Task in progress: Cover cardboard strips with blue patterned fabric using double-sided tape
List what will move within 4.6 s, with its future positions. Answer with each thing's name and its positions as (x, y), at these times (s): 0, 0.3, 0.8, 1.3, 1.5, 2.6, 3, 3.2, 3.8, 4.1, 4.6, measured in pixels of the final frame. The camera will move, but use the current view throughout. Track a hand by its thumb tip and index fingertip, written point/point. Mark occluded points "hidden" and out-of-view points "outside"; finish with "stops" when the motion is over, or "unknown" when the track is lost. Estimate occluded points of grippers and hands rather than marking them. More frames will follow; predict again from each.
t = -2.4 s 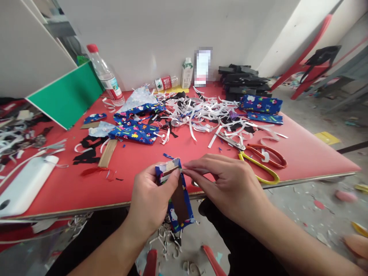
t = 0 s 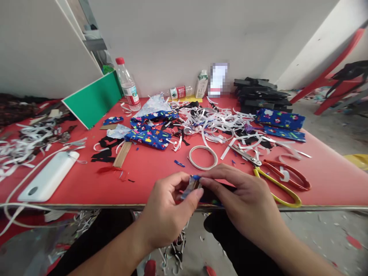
cardboard strip covered in blue patterned fabric: (202, 192) (197, 186) (201, 194) (200, 196) (200, 196) (203, 195) (204, 195) (203, 195) (194, 176) (177, 180) (194, 212)
short white tape backing strip: (192, 185) (192, 186) (199, 195) (201, 198) (198, 198) (199, 199) (199, 199) (199, 199) (190, 195) (198, 196) (211, 199)
left hand: (204, 183)/(206, 190) (188, 169)/(187, 191) (189, 175)/(187, 198) (189, 177)/(193, 199) (189, 178)/(191, 201) (189, 184)/(196, 202) (192, 191)/(201, 200) (191, 193)/(203, 197) (170, 160)/(174, 175) (162, 157)/(162, 171) (186, 176)/(173, 193)
right hand: (201, 178)/(198, 184) (196, 180)/(194, 180) (197, 181)/(197, 182) (199, 183)/(198, 184) (198, 182)/(199, 184) (200, 184)/(203, 187) (206, 187)/(205, 192) (210, 188)/(205, 193) (200, 201)/(199, 206) (192, 242)/(213, 248) (203, 183)/(195, 178)

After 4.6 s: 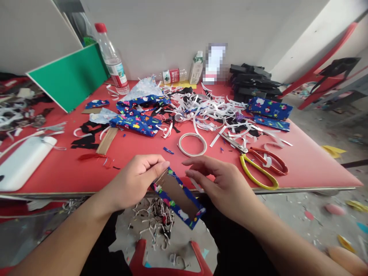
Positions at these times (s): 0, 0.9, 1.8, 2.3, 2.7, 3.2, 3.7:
cardboard strip covered in blue patterned fabric: (177, 196) (194, 199) (201, 200) (188, 173) (182, 174) (183, 171) (180, 186)
left hand: (171, 162)/(158, 179) (174, 160)/(175, 171) (169, 180)/(182, 171) (182, 179)/(189, 178) (173, 183)/(192, 173) (168, 167)/(173, 167) (151, 151)/(164, 154)
right hand: (189, 169)/(182, 164) (180, 169)/(177, 173) (189, 172)/(191, 182) (194, 167)/(218, 179) (190, 158)/(207, 175) (188, 156)/(198, 182) (180, 185)/(194, 197)

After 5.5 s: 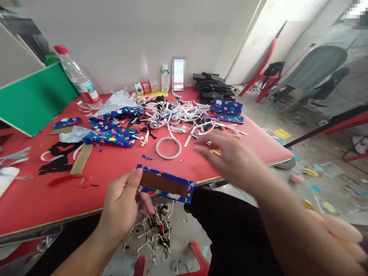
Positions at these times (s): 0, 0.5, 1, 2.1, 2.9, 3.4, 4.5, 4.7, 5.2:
cardboard strip covered in blue patterned fabric: (166, 185) (163, 176) (167, 171) (158, 169) (153, 171) (154, 165) (145, 175) (144, 150) (107, 143)
scissors with red and yellow handles: (215, 152) (215, 152) (209, 155) (200, 156) (178, 180) (188, 163) (210, 151) stops
left hand: (141, 168)/(142, 186) (141, 168)/(137, 174) (151, 174)/(148, 175) (145, 167)/(146, 169) (144, 172)/(155, 167) (142, 169)/(152, 164) (120, 154)/(130, 169) (113, 138)/(123, 153) (65, 130)/(82, 137)
right hand: (196, 149)/(196, 150) (225, 142)/(228, 146) (217, 160)/(222, 157) (195, 161)/(204, 155) (176, 187)/(186, 179) (183, 168)/(190, 167) (152, 167)/(150, 167) (152, 159)/(158, 136) (161, 155)/(159, 147)

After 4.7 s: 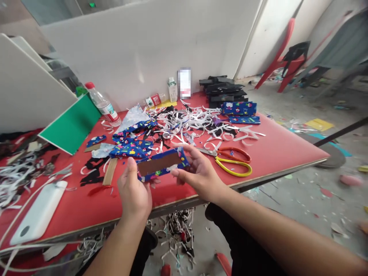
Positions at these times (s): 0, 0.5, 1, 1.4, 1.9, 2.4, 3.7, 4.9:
cardboard strip covered in blue patterned fabric: (161, 164) (130, 158) (138, 155) (155, 167) (158, 170) (158, 168) (165, 170) (161, 175)
roll of white double-sided tape: (182, 157) (181, 157) (185, 162) (167, 180) (174, 181) (172, 183) (188, 178) (191, 183)
left hand: (135, 157)/(143, 167) (99, 152)/(111, 155) (125, 156)/(130, 160) (155, 167)/(165, 161) (163, 171)/(167, 155) (156, 169)/(168, 159) (150, 164)/(163, 170) (148, 162)/(156, 171)
right hand: (169, 172)/(172, 150) (176, 164)/(173, 157) (172, 162)/(171, 163) (155, 167)/(156, 178) (159, 161)/(160, 172) (159, 162)/(161, 175) (169, 162)/(181, 176) (168, 167)/(182, 179)

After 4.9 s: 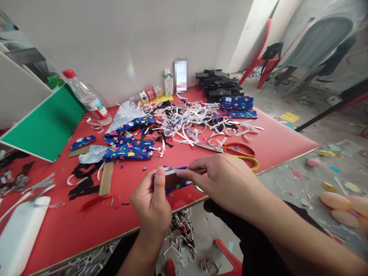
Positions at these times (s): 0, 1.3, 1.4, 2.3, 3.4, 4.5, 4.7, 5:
cardboard strip covered in blue patterned fabric: (174, 179) (167, 175) (166, 175) (183, 178) (166, 191) (178, 175) (170, 160) (178, 169)
roll of white double-sided tape: (205, 184) (211, 174) (211, 176) hidden (198, 158) (230, 172) (215, 177) (190, 186)
left hand: (159, 166)/(167, 175) (139, 165)/(147, 176) (140, 165)/(146, 176) (175, 179)/(183, 165) (161, 166)/(164, 172) (157, 162)/(154, 158) (163, 165)/(160, 161) (175, 174)/(183, 165)
right hand: (180, 169)/(195, 181) (190, 156)/(190, 162) (190, 157)/(190, 162) (189, 169)/(187, 166) (196, 176)/(188, 182) (205, 168)/(205, 152) unknown

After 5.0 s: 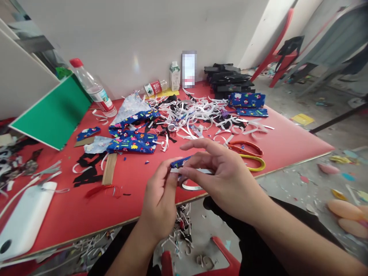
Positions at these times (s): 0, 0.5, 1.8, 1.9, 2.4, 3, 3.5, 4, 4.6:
cardboard strip covered in blue patterned fabric: (181, 163) (178, 166) (183, 177) (182, 177) (180, 174) (165, 168) (166, 170) (176, 167) (188, 182)
roll of white double-sided tape: (193, 180) (193, 186) (190, 194) (188, 196) (189, 189) (210, 168) (210, 170) (226, 156) (215, 171)
left hand: (177, 168)/(186, 160) (176, 168)/(188, 162) (177, 172)/(187, 163) (174, 171)/(187, 165) (173, 165)/(179, 172) (138, 159)/(146, 170) (136, 160)/(143, 177) (147, 164)/(151, 156) (185, 175)/(191, 176)
right hand: (179, 169)/(179, 152) (180, 166)/(182, 150) (180, 168)/(179, 164) (180, 170)/(177, 166) (179, 169)/(177, 167) (191, 156)/(200, 166) (190, 154)/(199, 165) (199, 155)/(202, 160) (195, 171)/(189, 161)

